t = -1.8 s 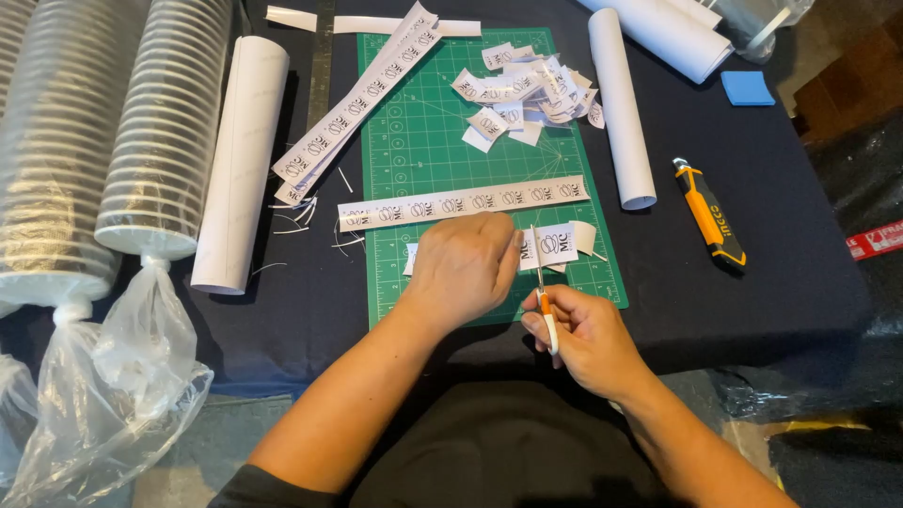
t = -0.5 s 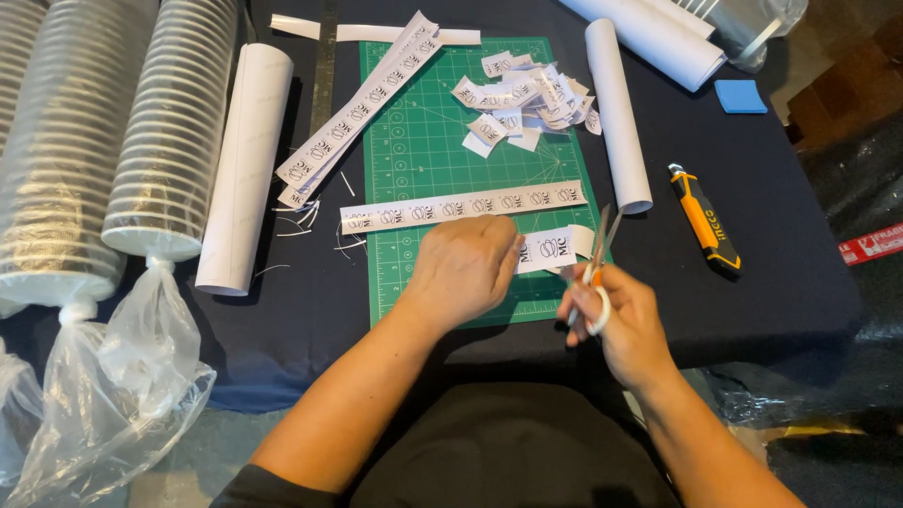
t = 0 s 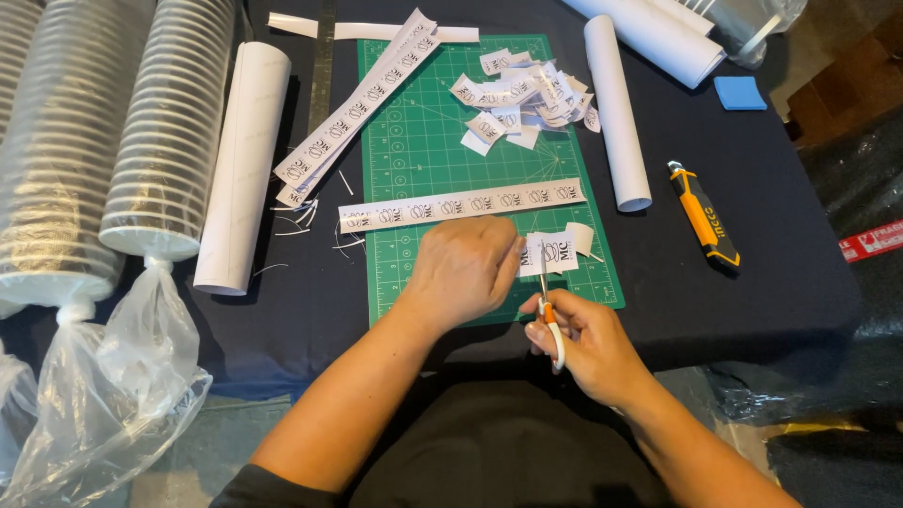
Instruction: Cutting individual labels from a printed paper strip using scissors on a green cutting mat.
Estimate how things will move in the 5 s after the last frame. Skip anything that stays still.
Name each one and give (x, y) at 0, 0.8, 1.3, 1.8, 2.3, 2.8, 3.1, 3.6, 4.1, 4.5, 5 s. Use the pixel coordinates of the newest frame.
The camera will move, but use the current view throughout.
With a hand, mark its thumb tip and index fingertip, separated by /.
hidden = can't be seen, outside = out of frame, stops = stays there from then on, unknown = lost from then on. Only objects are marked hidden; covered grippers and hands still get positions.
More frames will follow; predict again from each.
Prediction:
scissors with orange and white handles: (546, 306) (542, 301) (540, 299) (540, 300) (608, 250) (555, 313) (539, 303) stops
right hand: (528, 329)/(525, 312) (525, 326)/(522, 312) (523, 324)/(522, 316) (525, 325)/(525, 314) (569, 261)/(582, 239) (540, 338)/(534, 317) (525, 327)/(519, 310) stops

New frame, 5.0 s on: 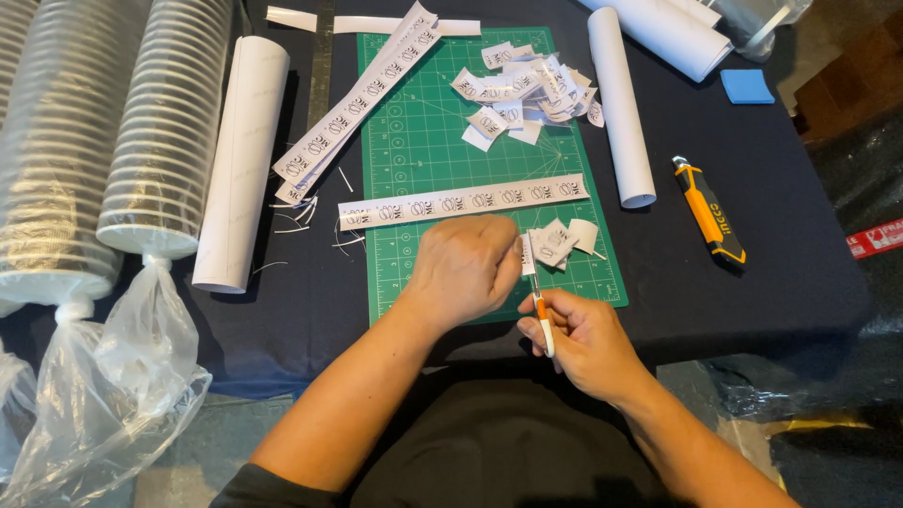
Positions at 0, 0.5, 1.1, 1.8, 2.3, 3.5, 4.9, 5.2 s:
scissors with orange and white handles: (539, 299) (615, 248) (599, 261) (542, 299) (539, 299) (538, 300) (578, 277) (580, 273)
short printed label strip: (526, 254) (540, 256) (534, 246) (537, 253) (536, 254) (534, 253) (535, 283) (539, 267)
left hand: (516, 244)/(499, 258) (528, 250)/(532, 223) (511, 253)/(516, 242) (523, 266)/(520, 247) (524, 268)/(520, 249) (522, 268)/(517, 247) (529, 281)/(528, 239) (540, 269)/(541, 274)
right hand: (522, 324)/(522, 312) (570, 261)/(584, 238) (574, 280)/(567, 261) (525, 328)/(519, 305) (522, 326)/(518, 306) (518, 326)/(519, 313) (530, 300)/(550, 271) (531, 280)/(549, 264)

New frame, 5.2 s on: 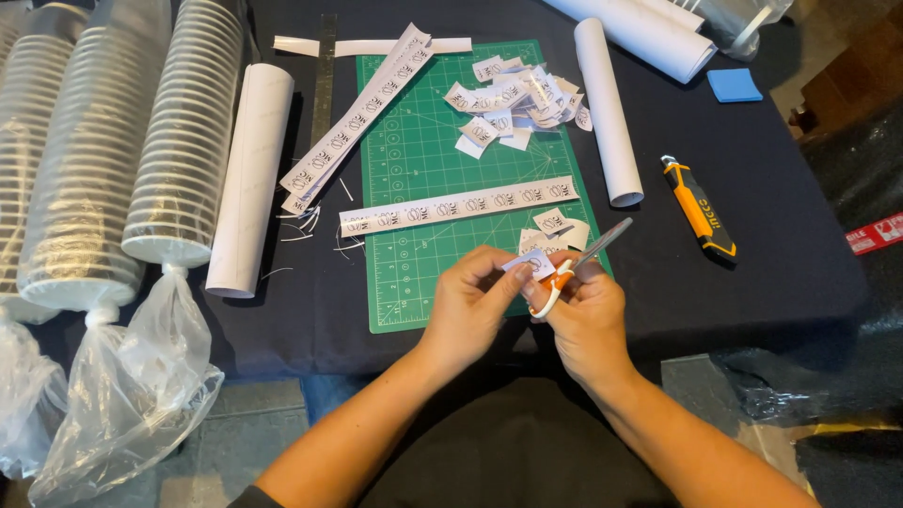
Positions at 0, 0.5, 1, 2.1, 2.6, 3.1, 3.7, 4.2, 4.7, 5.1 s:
scissors with orange and white handles: (570, 270) (532, 310) (530, 310) (526, 313) (526, 313) (525, 313) (605, 251) (594, 214) (591, 204) (594, 200)
short printed label strip: (529, 265) (503, 262) (502, 267) (500, 271) (501, 272) (499, 273) (513, 261) hidden hidden hidden
left hand: (529, 266)/(530, 271) (505, 263)/(499, 263) (506, 265)/(498, 267) (510, 271)/(503, 270) (509, 274)/(501, 274) (508, 274)/(500, 274) (508, 261)/(505, 262) (544, 264)/(535, 244) (551, 255)/(543, 221) (548, 247)/(547, 230)
right hand: (522, 278)/(541, 263) (511, 339)/(507, 317) (511, 339)/(506, 317) (506, 341)/(507, 327) (505, 342)/(507, 329) (503, 342)/(508, 333) (560, 271)/(573, 239) (582, 233)/(603, 194) (569, 231)/(577, 200) (570, 228)/(575, 195)

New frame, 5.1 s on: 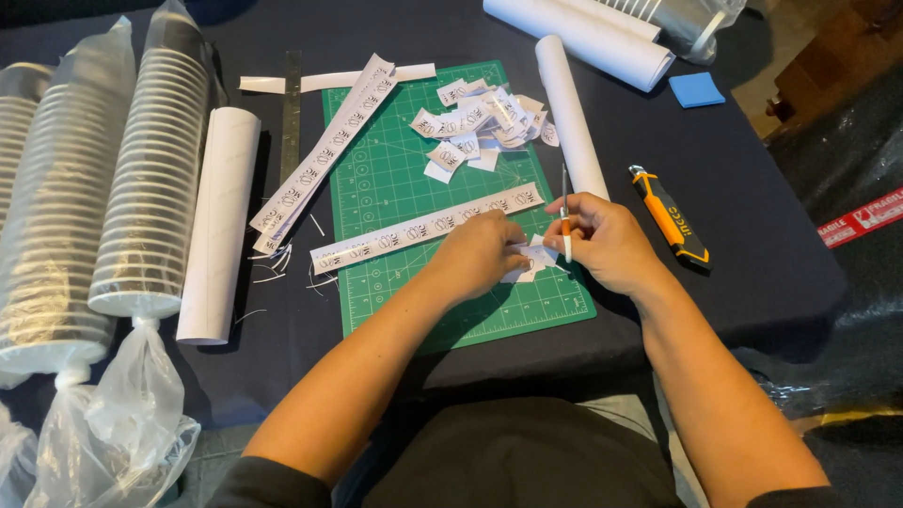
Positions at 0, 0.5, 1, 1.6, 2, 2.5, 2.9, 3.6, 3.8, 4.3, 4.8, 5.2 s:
scissors with orange and white handles: (564, 214) (593, 203) (614, 197) (619, 196) (616, 195) (612, 189) (595, 191) (649, 212) (646, 214) (633, 216) (600, 224) (604, 232)
long printed label strip: (427, 227) (427, 227) (427, 227) (427, 227) (427, 227) (427, 227) (427, 227) (427, 227) (427, 227) (427, 227) (426, 236) (440, 244)
small bunch of cut labels: (531, 255) (525, 222) (510, 122) hidden hidden hidden hidden hidden hidden hidden hidden hidden
single square cut label: hidden (515, 265) (515, 265) (524, 263) (505, 120) hidden hidden hidden hidden hidden hidden hidden
left hand: (523, 265)/(521, 247) (516, 215)/(514, 214) (519, 142)/(507, 131) (527, 280)/(517, 251) (511, 145)/(498, 121) unknown
right hand: (544, 244)/(547, 210) (548, 226)/(565, 194) (575, 198)/(597, 180) (585, 199)/(607, 182) (584, 200)/(606, 183) (580, 201)/(598, 181) (575, 214)/(576, 189) (630, 220)/(626, 208) (623, 224)/(621, 209) (606, 228)/(608, 211) (581, 242)/(584, 214) (567, 246)/(584, 219)

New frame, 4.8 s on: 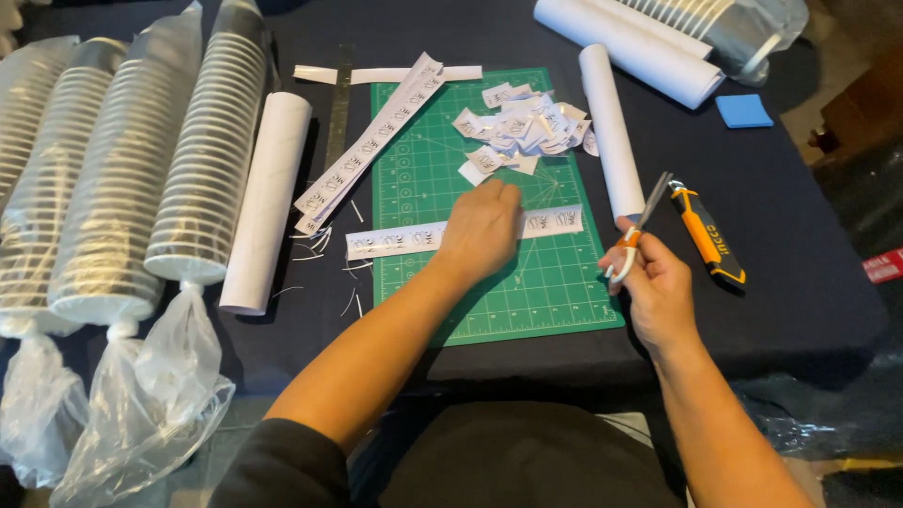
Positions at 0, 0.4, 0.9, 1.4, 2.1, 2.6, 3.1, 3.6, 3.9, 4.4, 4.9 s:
scissors with orange and white handles: (635, 236) (639, 243) (597, 267) (578, 282) (578, 283) (577, 283) (577, 283) (602, 264) (619, 238) (575, 270) (573, 271)
long printed label strip: (459, 233) (474, 241) (442, 238) (433, 241) (437, 248) (437, 249) (437, 249) (437, 248) (439, 248) (426, 243) (428, 243)
left hand: (521, 213)/(508, 209) (530, 215)/(519, 221) (538, 225)/(524, 231) (538, 227)/(523, 234) (541, 228)/(524, 237) (540, 227)/(523, 237) (540, 225)/(522, 239) (530, 227)/(521, 241) (528, 227)/(524, 239) (515, 223)/(509, 235) (518, 226)/(511, 238)
right hand: (614, 251)/(619, 224) (599, 254)/(619, 229) (577, 277)/(574, 288) (555, 297)/(553, 289) (556, 298)/(555, 282) (554, 301)/(556, 284) (556, 303)/(560, 289) (577, 279)/(577, 264) (580, 250)/(597, 228) (554, 285)/(555, 291) (553, 288)/(552, 286)

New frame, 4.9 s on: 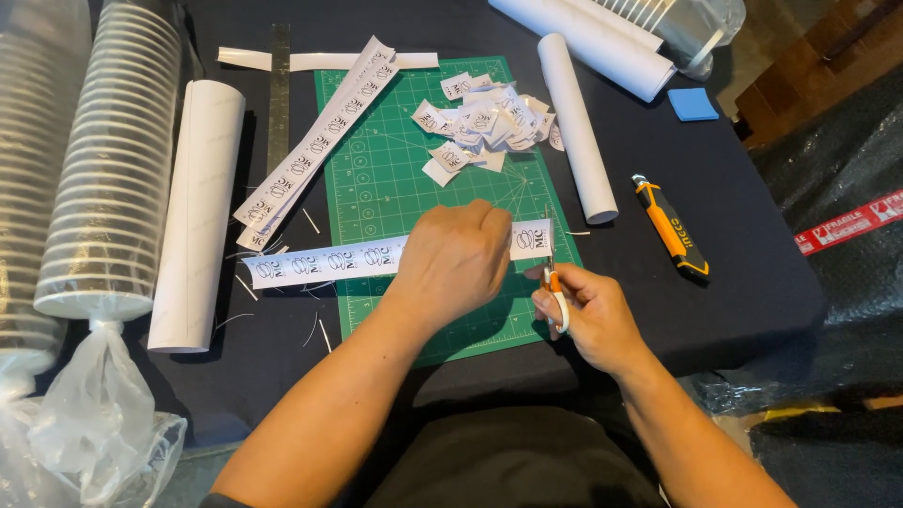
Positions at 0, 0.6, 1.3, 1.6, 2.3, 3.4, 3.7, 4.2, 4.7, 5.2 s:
scissors with orange and white handles: (552, 275) (551, 275) (550, 275) (568, 264) (571, 264) (537, 289) stops
long printed label strip: (399, 255) (400, 257) (400, 257) (401, 255) (412, 251) (429, 255) (430, 255) (429, 255) (429, 255) (410, 257)
right hand: (533, 294)/(531, 291) (531, 295)/(533, 293) (531, 296)/(530, 282) (545, 281)/(542, 266) (548, 277)/(543, 282) (514, 309)/(517, 309) (516, 307)/(513, 297) (515, 313)/(512, 291) (515, 313)/(514, 294) (520, 307)/(521, 289)

